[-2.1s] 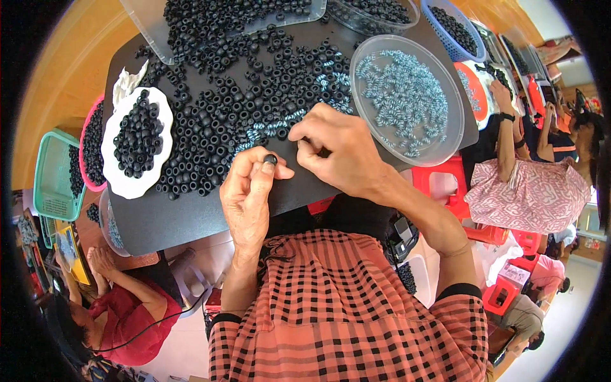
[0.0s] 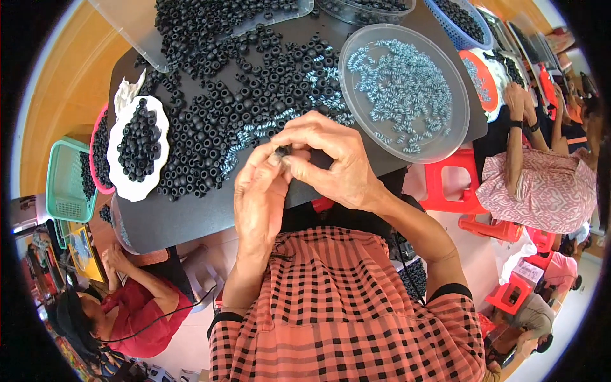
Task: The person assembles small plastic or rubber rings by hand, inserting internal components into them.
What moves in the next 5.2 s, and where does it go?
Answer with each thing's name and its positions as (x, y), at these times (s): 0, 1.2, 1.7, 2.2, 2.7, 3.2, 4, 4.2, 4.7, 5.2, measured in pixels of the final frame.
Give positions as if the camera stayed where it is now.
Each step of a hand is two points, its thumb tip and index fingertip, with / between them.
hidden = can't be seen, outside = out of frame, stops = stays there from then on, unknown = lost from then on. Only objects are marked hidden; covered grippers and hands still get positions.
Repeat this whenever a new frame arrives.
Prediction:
black plastic ring bead: hidden hidden hidden hidden hidden (249, 103) (287, 149) (287, 147) (292, 146) (293, 144)
left hand: (271, 157)/(283, 143) (259, 158)/(276, 146) (284, 157)/(301, 152) (291, 160)/(308, 157) (292, 159)/(309, 156) (262, 155)/(273, 143) (283, 155)/(286, 136) (281, 151)/(289, 131) (279, 148)/(290, 139) (290, 157)/(286, 138)
right hand: (291, 158)/(282, 143) (287, 165)/(285, 148) outside (262, 46)/(256, 39) (249, 55)/(246, 47) (260, 109)/(249, 94) (301, 155)/(293, 133) (300, 154)/(291, 133) (297, 157)/(290, 135) (304, 151)/(301, 134)

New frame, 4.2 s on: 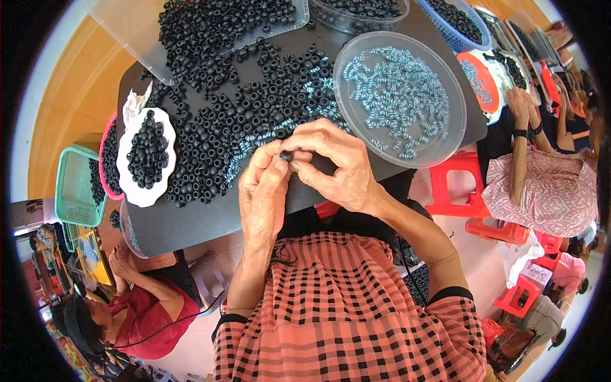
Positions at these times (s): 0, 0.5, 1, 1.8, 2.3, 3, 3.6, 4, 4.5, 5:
black plastic ring bead: (285, 156) (290, 155) (291, 153) (289, 155) (289, 162) (301, 154) (301, 153) (299, 149) (284, 143) (281, 153)
left hand: (280, 160)/(288, 140) (278, 157)/(289, 148) (289, 165)/(285, 147) (287, 163)/(286, 148) (282, 168)/(283, 153) (298, 159)/(305, 152) (297, 160)/(305, 146) (295, 155)/(303, 142) (280, 148)/(286, 138) (276, 159)/(282, 147)
right hand: (298, 163)/(288, 143) (295, 165)/(288, 145) (302, 160)/(298, 143) (302, 161)/(301, 151) (299, 157)/(296, 151) (307, 141)/(301, 138) (305, 137)/(300, 137) (303, 135)/(299, 133) (309, 156)/(302, 152) (394, 52)/(387, 44)

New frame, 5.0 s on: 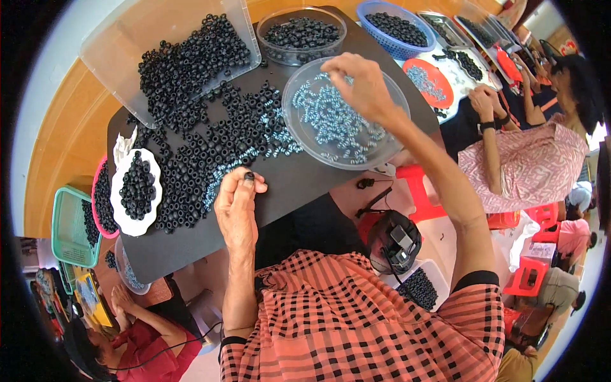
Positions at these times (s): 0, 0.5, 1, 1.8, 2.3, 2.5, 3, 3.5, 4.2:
black plastic ring bead: (249, 177) (248, 178) (250, 178) (257, 180) stops
left hand: (246, 183)/(250, 172) (247, 184)/(249, 172) (248, 185)/(251, 174) (255, 184)/(257, 174) stops
right hand: (334, 75)/(327, 69) (325, 79)/(322, 76) (327, 76)/(321, 71) (329, 69)/(326, 69) (327, 82)/(323, 77) (328, 77)/(325, 73) (325, 77)/(323, 73) (321, 91)/(316, 83) (320, 89)/(318, 83)

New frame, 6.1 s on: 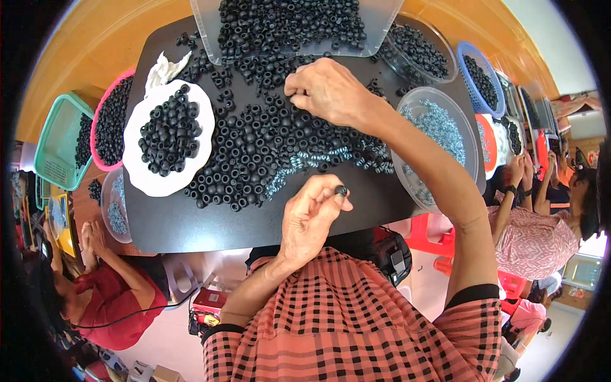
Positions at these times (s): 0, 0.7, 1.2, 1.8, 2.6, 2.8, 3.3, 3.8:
black plastic ring bead: (341, 191) (332, 182) (331, 182) (334, 187) (334, 184) (332, 183) (317, 183) (278, 178)
small black plastic insert: hidden (333, 154) (339, 178) hidden hidden hidden hidden hidden
left hand: (339, 195)/(343, 187) (329, 186)/(335, 180) (326, 185)/(332, 176) (328, 186)/(336, 177) (328, 187)/(336, 176) (328, 187)/(335, 176) (311, 187)/(318, 175) (274, 183)/(280, 170)
right hand: (298, 97)/(295, 90) (339, 159)/(332, 150) (346, 180)/(340, 176) (351, 187)/(345, 181) (344, 192)/(341, 173) (344, 192)/(343, 173) (357, 179)/(353, 168) (338, 177)/(332, 164)

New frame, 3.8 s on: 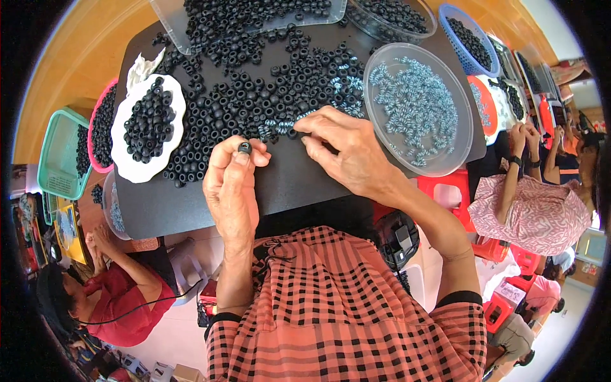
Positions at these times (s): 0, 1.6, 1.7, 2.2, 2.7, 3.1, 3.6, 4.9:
black plastic ring bead: (244, 148) (267, 152) (271, 151) (299, 157) stops
left hand: (240, 153)/(246, 140) (262, 157)/(271, 146) (266, 156)/(276, 146) (296, 164)/(301, 154) (297, 164)/(302, 156) (299, 166)/(302, 158) (299, 167)/(303, 161) (299, 162)/(302, 156)
right hand: (311, 142)/(302, 129) (308, 161)/(302, 154) (310, 161)/(304, 154) (313, 156)/(312, 148) (317, 157)/(308, 148) (315, 159)/(309, 150) stops

